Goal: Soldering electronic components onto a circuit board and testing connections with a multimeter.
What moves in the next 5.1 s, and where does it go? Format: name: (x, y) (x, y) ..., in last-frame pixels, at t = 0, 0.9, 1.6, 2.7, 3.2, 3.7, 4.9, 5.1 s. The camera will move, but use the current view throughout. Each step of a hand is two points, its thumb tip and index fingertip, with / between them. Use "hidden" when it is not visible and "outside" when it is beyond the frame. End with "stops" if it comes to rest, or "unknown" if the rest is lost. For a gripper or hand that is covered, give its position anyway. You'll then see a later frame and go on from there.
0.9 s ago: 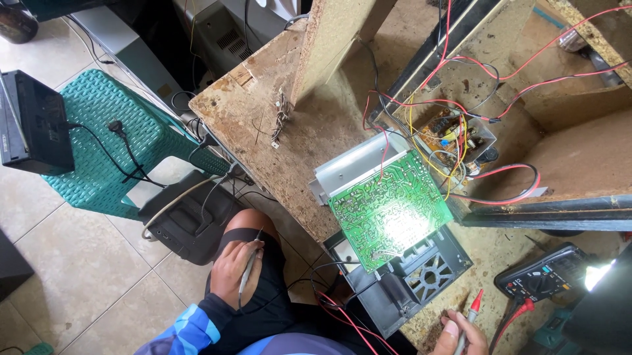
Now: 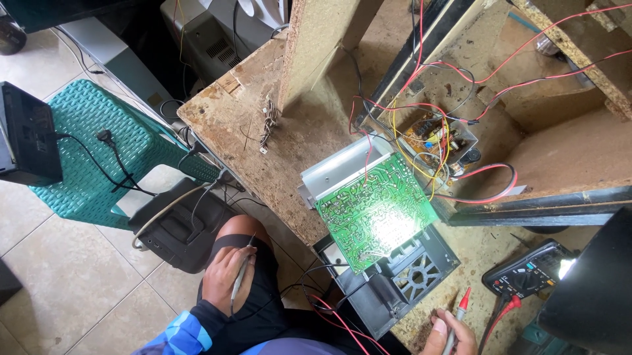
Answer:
grey multimeter probe with red tip and lead: (457, 319) (456, 320) (459, 320) (461, 319) (460, 318) (460, 319) (458, 337) outside
grey multimeter probe with black lead: (240, 276) (243, 277) (248, 275) (247, 275) (247, 275) (248, 275) (243, 279) (247, 318)
left hand: (251, 259)/(254, 250) (257, 260)/(261, 251) (257, 260)/(259, 251) (253, 262)/(257, 253) (253, 261)/(257, 252) (254, 260)/(257, 252) (254, 277)/(258, 264) (253, 332)/(262, 311)
right hand: (442, 322)/(450, 313) (441, 321)/(450, 313) (440, 320)/(451, 315) (442, 317)/(450, 313) (439, 317)/(448, 313) (439, 317)/(449, 313) (446, 326)/(451, 320) outside/(468, 352)

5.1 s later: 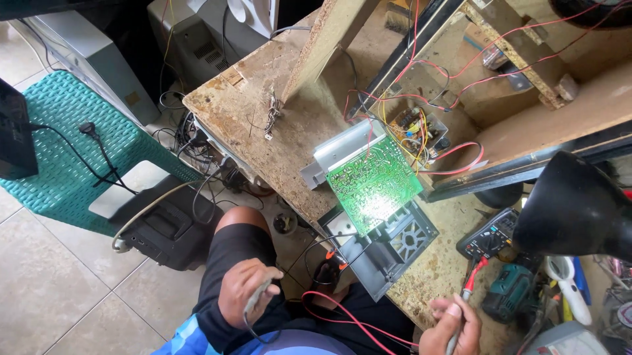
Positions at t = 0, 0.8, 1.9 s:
grey multimeter probe with red tip and lead: (461, 310) (472, 342) (435, 286)
grey multimeter probe with black lead: (259, 293) (452, 319) (427, 278)
left hand: (278, 290)/(279, 277) (254, 220)/(236, 197) (228, 172)/(221, 167)
right hand: (459, 305)/(457, 295) (433, 350)/(439, 341) unknown

